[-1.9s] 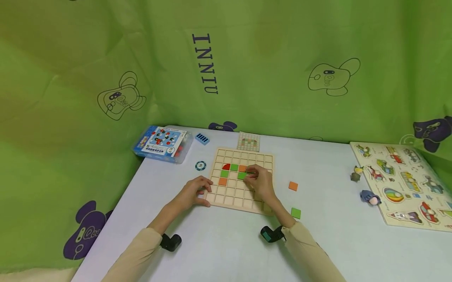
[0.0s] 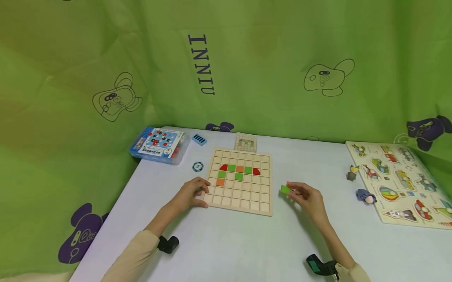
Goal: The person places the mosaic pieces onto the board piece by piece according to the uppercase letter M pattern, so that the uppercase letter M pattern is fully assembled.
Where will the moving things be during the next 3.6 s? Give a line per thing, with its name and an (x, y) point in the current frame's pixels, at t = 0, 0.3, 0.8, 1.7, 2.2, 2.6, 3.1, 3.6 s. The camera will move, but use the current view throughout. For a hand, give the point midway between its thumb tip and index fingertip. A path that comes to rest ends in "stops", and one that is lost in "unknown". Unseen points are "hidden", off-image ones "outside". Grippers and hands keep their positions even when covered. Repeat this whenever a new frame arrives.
green square mosaic tile: (285, 190) (273, 183) (260, 179) stops
orange square mosaic tile: (291, 186) (291, 186) (291, 186) (290, 185) (290, 185) (290, 185) (287, 184) (275, 184)
right hand: (289, 191) (277, 184) (261, 179) (272, 181) (296, 188) (295, 187) (293, 186) (279, 186)

